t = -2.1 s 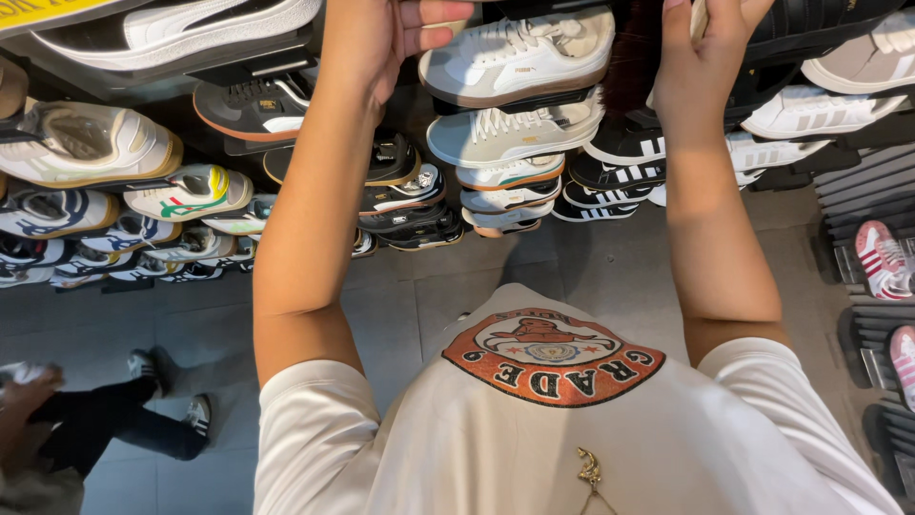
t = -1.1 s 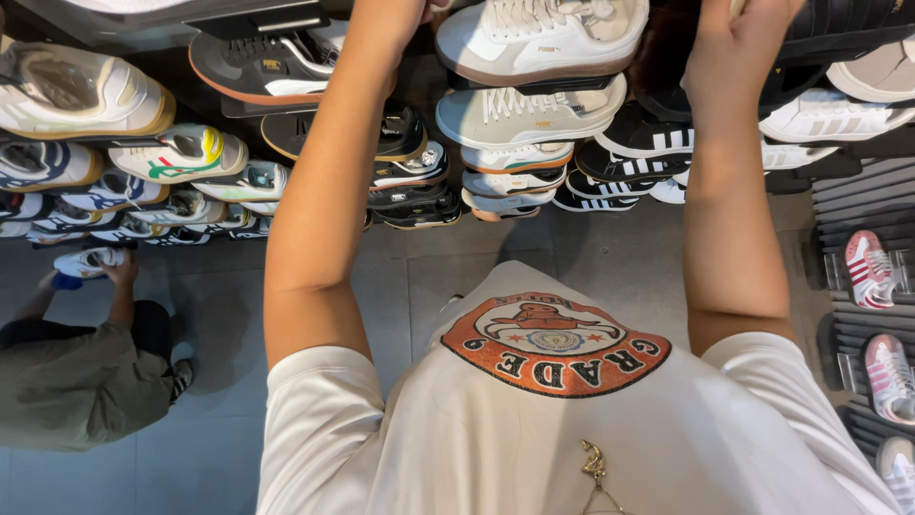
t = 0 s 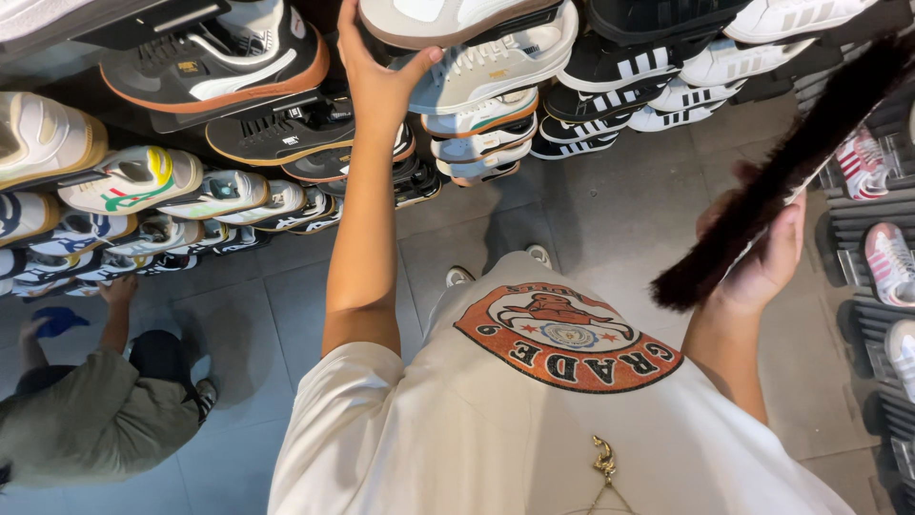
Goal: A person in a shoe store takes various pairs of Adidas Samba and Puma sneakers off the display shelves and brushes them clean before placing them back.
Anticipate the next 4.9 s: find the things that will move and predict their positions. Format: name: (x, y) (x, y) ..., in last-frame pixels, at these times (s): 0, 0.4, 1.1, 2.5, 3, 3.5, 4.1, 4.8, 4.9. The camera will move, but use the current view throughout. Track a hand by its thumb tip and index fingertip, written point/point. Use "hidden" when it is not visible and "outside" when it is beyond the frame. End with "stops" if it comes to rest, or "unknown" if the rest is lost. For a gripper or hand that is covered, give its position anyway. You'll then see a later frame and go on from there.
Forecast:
hand brush with dark bristles: (786, 172) (691, 170) (620, 180) (593, 172) (523, 208) (541, 158) (567, 152) (497, 188) (541, 143)
white Puma sneaker with brown gum sole: (457, 11) (459, 49) (449, 135) (444, 168) (462, 221) (470, 207) (478, 184) (447, 203) (420, 201)
left hand: (443, 54)/outside (477, 98)/(390, 51) (455, 223)/(368, 171) (451, 227)/(357, 186) (410, 181)/(429, 174) (440, 172)/(490, 164) (461, 186)/(462, 145) (427, 198)/(416, 170) (382, 197)/(399, 183)
right hand: (790, 219)/(781, 175) (696, 211)/(738, 170) (623, 207)/(636, 172) (610, 209)/(609, 170) (553, 253)/(546, 215) (572, 184)/(567, 143) (599, 178)/(596, 132) (533, 223)/(519, 185) (562, 173)/(558, 126)

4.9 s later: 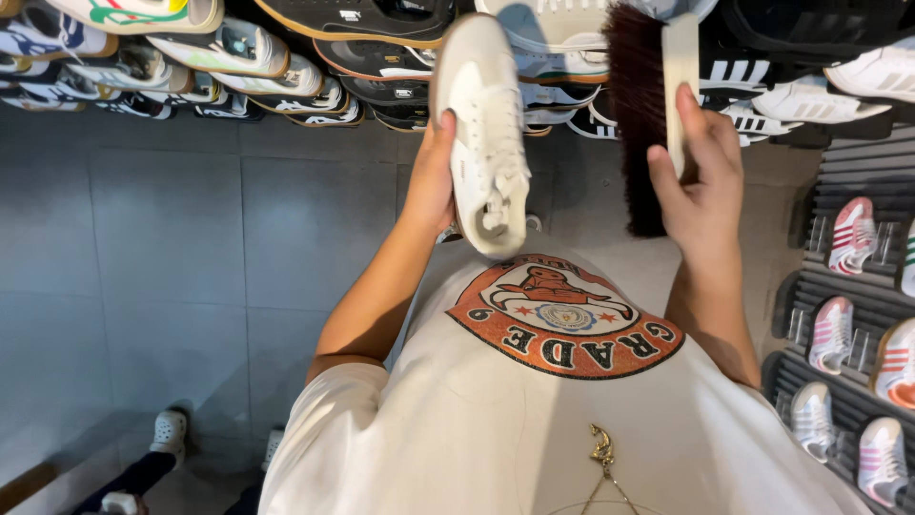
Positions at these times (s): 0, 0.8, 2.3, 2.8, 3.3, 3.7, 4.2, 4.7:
hand brush with dark bristles: (655, 114) (679, 95) hidden (564, 41) (527, 47) (491, 54) (725, 186) (764, 192)
white Puma sneaker with brown gum sole: (483, 132) (431, 143) (395, 150) (381, 168) (389, 170) (417, 159) (594, 18) outside
left hand: (449, 113)/(464, 102) (381, 127)/(428, 114) (344, 126)/(388, 123) (333, 144)/(373, 139) (342, 144)/(381, 140) (374, 139)/(417, 138) (563, 21)/(570, 11) outside
right hand: (660, 156)/(688, 103) (673, 142)/(695, 97) (734, 24)/(742, 12) outside (666, 41)/(645, 42) (521, 126)/(498, 57) (730, 205)/(745, 152) (772, 204)/(781, 157)

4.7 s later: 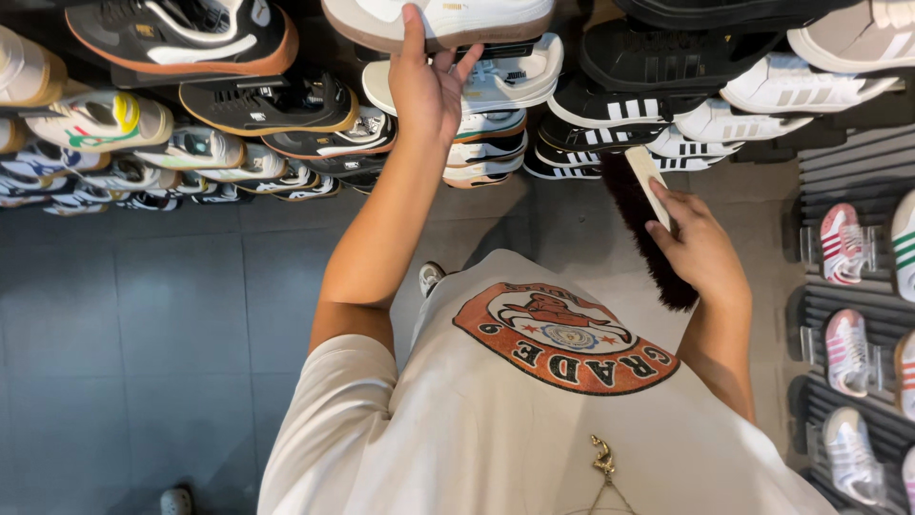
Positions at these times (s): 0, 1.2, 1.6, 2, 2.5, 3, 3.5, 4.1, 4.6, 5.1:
hand brush with dark bristles: (646, 222) (602, 218) (592, 230) (581, 243) (568, 259) (572, 248) (575, 202) (503, 195) (447, 207) (518, 204)
white Puma sneaker with brown gum sole: (440, 17) (478, 28) (477, 37) (431, 48) hidden hidden hidden hidden hidden hidden
light grey Puma sneaker with white sole: (493, 79) (493, 79) (493, 79) (440, 84) (437, 91) (432, 106) (431, 189) (403, 183) (398, 170) (404, 212)
left hand: (408, 22)/(418, 17) (470, 61)/(433, 0) (472, 65)/(427, 10) (423, 130)/(365, 109) (399, 100)/(395, 94) (410, 126)/(395, 118) (430, 207)/(398, 183) (357, 216)/(361, 211) (382, 221)/(356, 198) (421, 268)/(379, 207)
right hand: (654, 233)/(654, 189) (610, 228)/(602, 188) (596, 240)/(592, 199) (588, 253)/(582, 212) (576, 268)/(573, 230) (583, 267)/(594, 221) (581, 225)/(606, 184) (515, 238)/(517, 200) (466, 271)/(458, 235) (529, 240)/(525, 195)

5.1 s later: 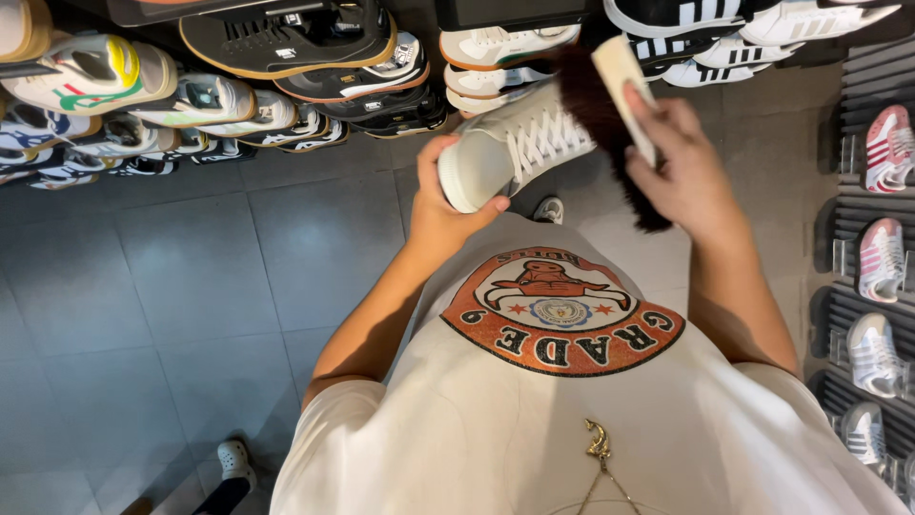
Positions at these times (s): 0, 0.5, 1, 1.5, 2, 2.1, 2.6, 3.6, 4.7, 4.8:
hand brush with dark bristles: (615, 126) (518, 185) (574, 177) (645, 183) (707, 128) (701, 131) (659, 122) (660, 190) (597, 132) (637, 108)
light grey Puma sneaker with white sole: (522, 146) (550, 141) (501, 196) (522, 189) (469, 151) (472, 139) (496, 141) (565, 138) (528, 123) (508, 123)
left hand: (510, 212)/(451, 145) (489, 223)/(480, 179) (481, 236)/(481, 174) (469, 230)/(465, 168) (359, 178)/(365, 138) (348, 166)/(371, 134) (373, 170)/(394, 151) (453, 205)/(450, 151) (440, 175)/(484, 195) (430, 182)/(473, 194)
right hand: (627, 168)/(626, 114) (567, 236)/(532, 194) (604, 207)/(578, 151) (655, 199)/(631, 146) (716, 155)/(759, 83) (710, 172)/(758, 95) (674, 151)/(698, 87) (720, 104)/(694, 104) (617, 178)/(620, 127) (647, 144)/(667, 80)

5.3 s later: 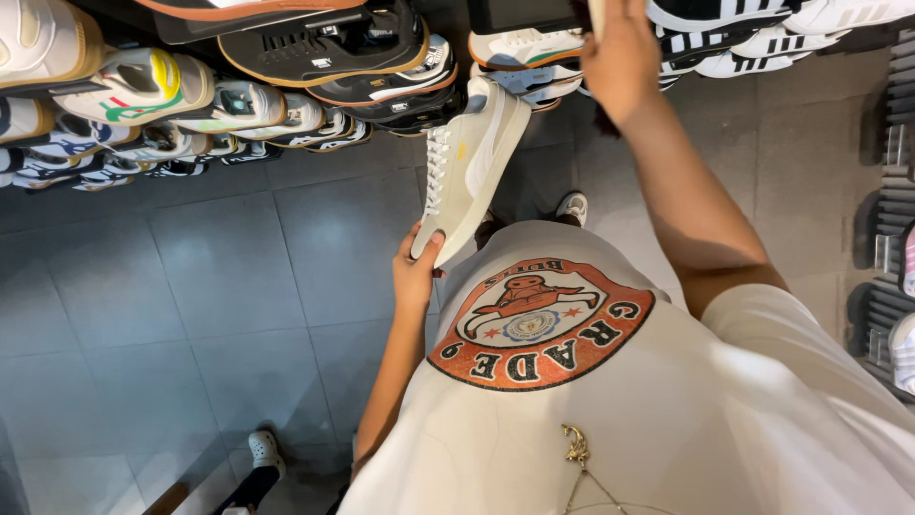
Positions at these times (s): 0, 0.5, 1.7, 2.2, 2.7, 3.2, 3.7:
hand brush with dark bristles: (595, 36) (481, 43) (720, 124) (745, 80) (733, 37) outside outside
light grey Puma sneaker with white sole: (469, 164) (465, 180) (545, 141) (600, 60) (590, 27) (568, 1) (555, 5)
left hand: (439, 243)/(427, 229) (435, 248)/(418, 222) (487, 193)/(467, 141) (514, 110)/(490, 44) (513, 59)/(467, 18) (488, 9)/outside (480, 4)/outside
right hand: (592, 41)/outside (499, 92)/(503, 24) (729, 128)/(726, 99) (764, 91)/(739, 87) (755, 47)/(732, 24) outside outside

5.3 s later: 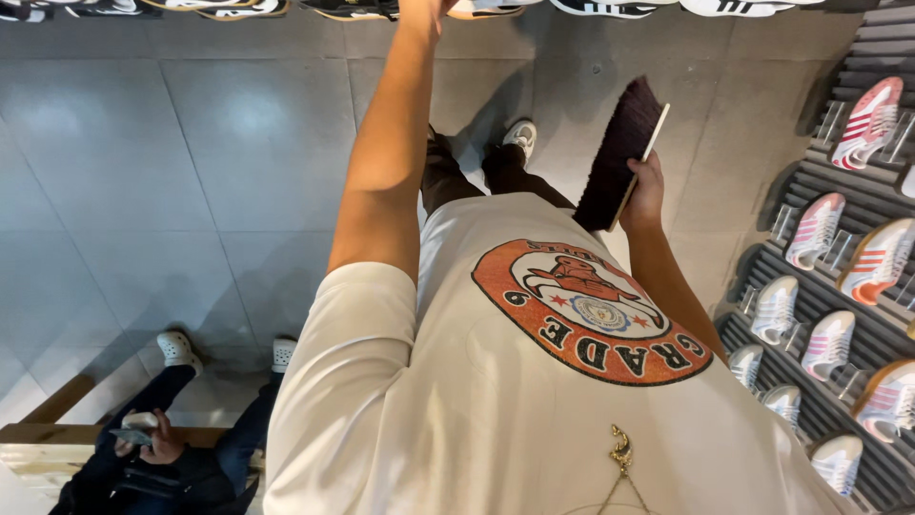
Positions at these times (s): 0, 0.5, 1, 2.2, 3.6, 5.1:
hand brush with dark bristles: (623, 154) (649, 153) (664, 147) (416, 141) (430, 150) (460, 179)
white sneaker with green stripe and orange sole: hidden hidden hidden (351, 191) (365, 210) (427, 244)
right hand: (628, 158)/(633, 137) (658, 155)/(663, 133) (670, 158)/(672, 136) (453, 193)/(429, 146) (449, 198)/(432, 150) (478, 225)/(470, 175)

